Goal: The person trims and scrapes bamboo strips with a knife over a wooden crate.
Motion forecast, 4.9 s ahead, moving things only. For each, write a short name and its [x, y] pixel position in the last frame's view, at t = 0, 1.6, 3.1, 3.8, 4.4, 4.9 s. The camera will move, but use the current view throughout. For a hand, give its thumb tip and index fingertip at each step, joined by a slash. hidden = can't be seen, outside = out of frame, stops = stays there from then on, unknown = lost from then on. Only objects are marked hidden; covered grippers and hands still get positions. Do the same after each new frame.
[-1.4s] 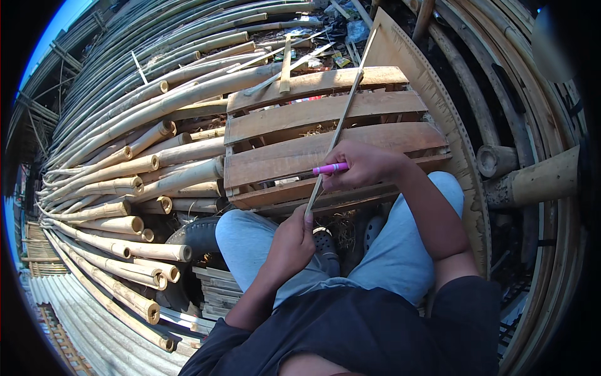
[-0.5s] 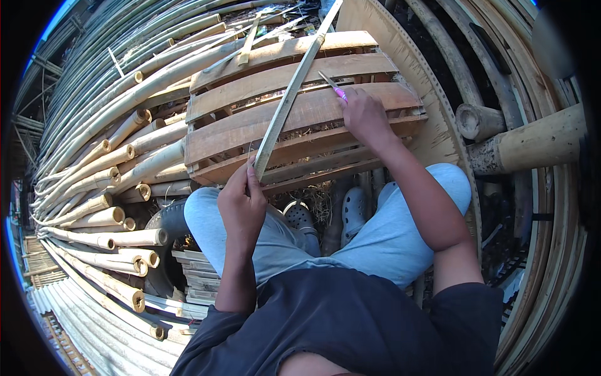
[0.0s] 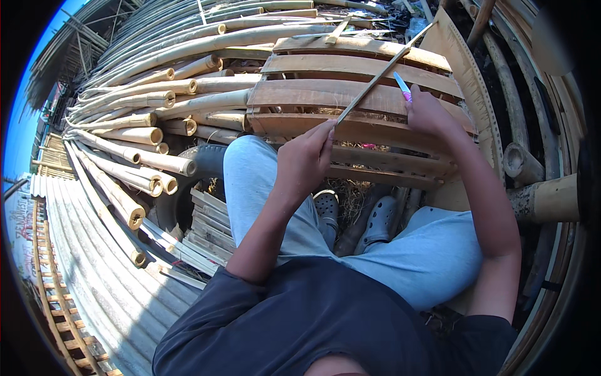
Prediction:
long thin bamboo strip: [377, 80] [380, 79] [385, 89] [398, 76] [377, 86] [392, 98]
pink-handled knife: [406, 91] [412, 93] [412, 93] [412, 93] [412, 93] [428, 97]
black smartphone: [528, 70] [528, 80] [445, 92] hidden hidden hidden
left hand: [329, 134]/[331, 121] [354, 156]/[365, 146] [360, 163]/[373, 150] [348, 138]/[381, 107] [366, 124]/[368, 104] [386, 145]/[389, 128]
right hand: [407, 106]/[413, 99] [526, 94]/[530, 86] [439, 125]/[450, 88] [525, 88]/[548, 89] [476, 56]/[485, 58] [420, 113]/[424, 117]

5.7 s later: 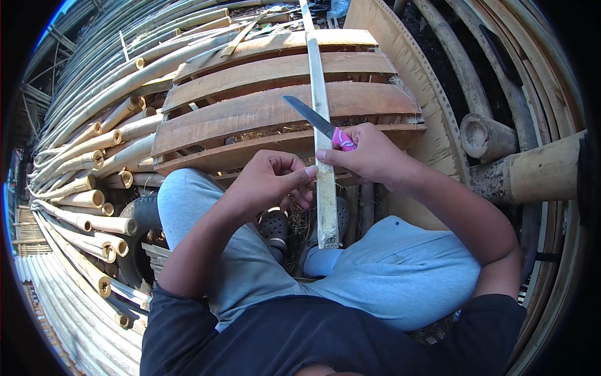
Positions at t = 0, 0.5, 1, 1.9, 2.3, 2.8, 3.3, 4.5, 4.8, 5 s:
long thin bamboo strip: [319, 105] [321, 111] [318, 111] [317, 92] [281, 96] [247, 116] [226, 101] [227, 89] [239, 107] [242, 108]
pink-handled knife: [325, 127] [323, 131] [320, 134] [320, 115] [308, 131] [334, 130] [341, 124] [363, 85] [347, 89] [331, 88]
left hand: [316, 171]/[308, 188] [327, 178]/[315, 188] [309, 168]/[298, 177] [307, 150]/[317, 141] [297, 127]/[307, 113] [254, 105]/[260, 112] [235, 110]/[236, 98] [114, 174]/[122, 159] [120, 177]/[128, 162] [124, 176]/[133, 162]
right hand: [317, 156]/[331, 163] [317, 156]/[332, 164] [314, 157]/[325, 164] [318, 145]/[318, 143] [316, 166]/[308, 160] [336, 153]/[364, 152] [339, 142]/[364, 145] [360, 98]/[366, 83] [361, 96]/[355, 68] [351, 94]/[340, 70]

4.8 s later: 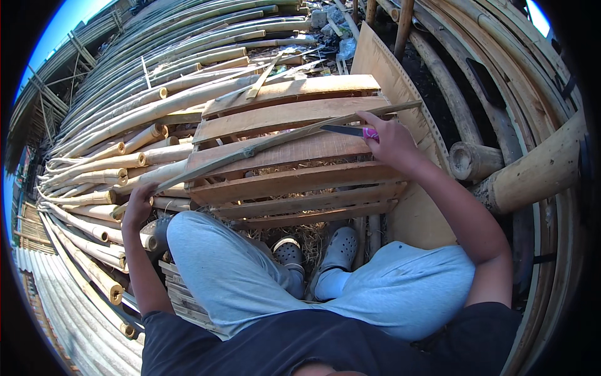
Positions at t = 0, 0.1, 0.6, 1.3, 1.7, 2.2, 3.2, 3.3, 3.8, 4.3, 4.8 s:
long thin bamboo strip: [265, 145] [267, 146] [278, 150] [251, 143] [249, 135] [254, 139] [251, 136] [251, 136] [247, 138] [264, 137] [273, 145]
pink-handled knife: [355, 132] [343, 131] [347, 131] [312, 122] [299, 113] [302, 121] [305, 113] [305, 114] [303, 115] [326, 126] [342, 119]
left hand: [148, 196]/[157, 182] [152, 195]/[162, 184] [183, 143]/[184, 136] [226, 119]/[233, 103] [313, 168]/[315, 139] [308, 240]/[317, 214] [247, 321]/[260, 262] [242, 321]/[256, 262] [168, 293]/[211, 238] [246, 150]/[244, 134] [257, 153]/[252, 144]
right hand: [367, 136]/[361, 113] [358, 135]/[349, 114] [355, 132]/[353, 127] [330, 123]/[331, 119] [316, 117]/[322, 109] [317, 128]/[323, 116] [316, 123]/[323, 114] [317, 123]/[324, 114] [318, 118]/[324, 114] [342, 123]/[340, 122] [353, 115]/[349, 112]

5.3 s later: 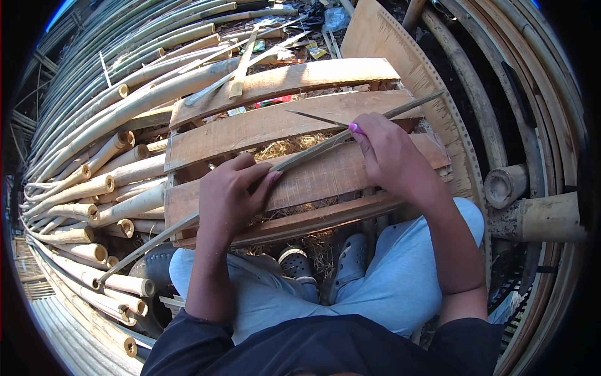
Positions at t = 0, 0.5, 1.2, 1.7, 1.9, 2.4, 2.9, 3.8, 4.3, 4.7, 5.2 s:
long thin bamboo strip: [282, 166] [284, 166] [282, 165] [281, 163] [281, 162] [274, 167] [274, 169] [277, 170] [269, 172] [267, 166] [319, 133]
pink-handled knife: [336, 123] [306, 144] [338, 131] [322, 140] [310, 146] [340, 117] [324, 140] [361, 116] [372, 101] [351, 115] [439, 84]
left hand: [275, 175]/[268, 166] [274, 174]/[266, 173] [273, 173]/[265, 168] [271, 172]/[263, 167] [271, 173]/[263, 168] [272, 170]/[263, 168] [271, 172]/[263, 166] [270, 174]/[262, 166] [261, 180]/[253, 174] [255, 183]/[246, 172] [238, 182]/[235, 174]
right hand: [354, 135]/[359, 131] [338, 155]/[341, 151] [350, 158]/[355, 158] [336, 140]/[349, 152] [326, 136]/[339, 161] [346, 118]/[355, 143] [341, 132]/[353, 155] [366, 117]/[376, 141] [372, 100]/[392, 115] [367, 124]/[366, 117] [429, 84]/[429, 74]

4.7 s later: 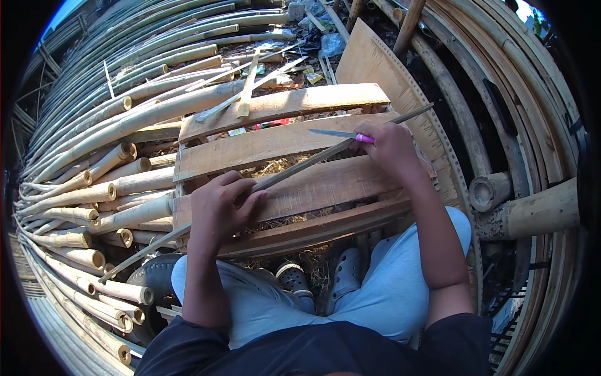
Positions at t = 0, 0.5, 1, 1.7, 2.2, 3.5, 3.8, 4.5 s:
long thin bamboo strip: [272, 180] [319, 151] [318, 153] [327, 141] [332, 149] [332, 144] [343, 142] [362, 142]
pink-handled knife: [347, 135] [426, 105] [352, 148] [381, 132] [363, 143] [371, 133] [389, 122] [415, 107]
left hand: [261, 194]/[253, 184] [246, 193]/[243, 186] [255, 191]/[253, 184] [233, 191]/[232, 181] [259, 193]/[257, 181] [241, 203]/[240, 196] [259, 210]/[260, 185] [282, 200]/[279, 191]
right hand: [361, 143]/[361, 137] [417, 106]/[417, 96] [366, 131]/[357, 125] [396, 120]/[381, 107] [378, 126]/[371, 122] [382, 118]/[373, 115] [403, 112]/[393, 107] [419, 120]/[418, 113]

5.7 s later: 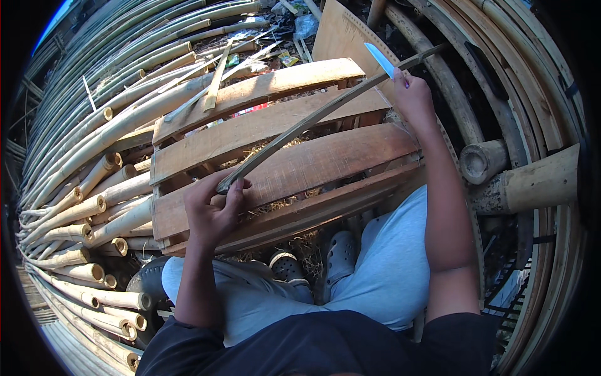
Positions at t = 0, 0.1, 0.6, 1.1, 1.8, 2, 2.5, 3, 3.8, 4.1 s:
long thin bamboo strip: [329, 109] [327, 109] [326, 109] [324, 110] [324, 110] [323, 109] [324, 116] [324, 119] [321, 122] [319, 123]
pink-handled knife: [390, 69] [390, 68] [377, 68] [367, 72] [381, 72] [369, 74] [369, 82] [342, 97] [341, 97] [333, 101]
left hand: [241, 185]/[242, 174] [238, 182]/[238, 171] [236, 180]/[236, 168] [235, 178]/[234, 168] [233, 179]/[231, 165] [236, 179]/[235, 164] [245, 181]/[242, 171] [244, 182]/[242, 172] [248, 181]/[246, 175] [249, 182]/[246, 175]
right hand: [394, 68]/[398, 87] [394, 66]/[397, 84] [382, 68]/[381, 93] [373, 75]/[373, 100] [385, 70]/[386, 94] [364, 77]/[374, 102] [374, 82]/[375, 106] [354, 92]/[358, 120] [348, 101]/[351, 133] [330, 110]/[337, 142]

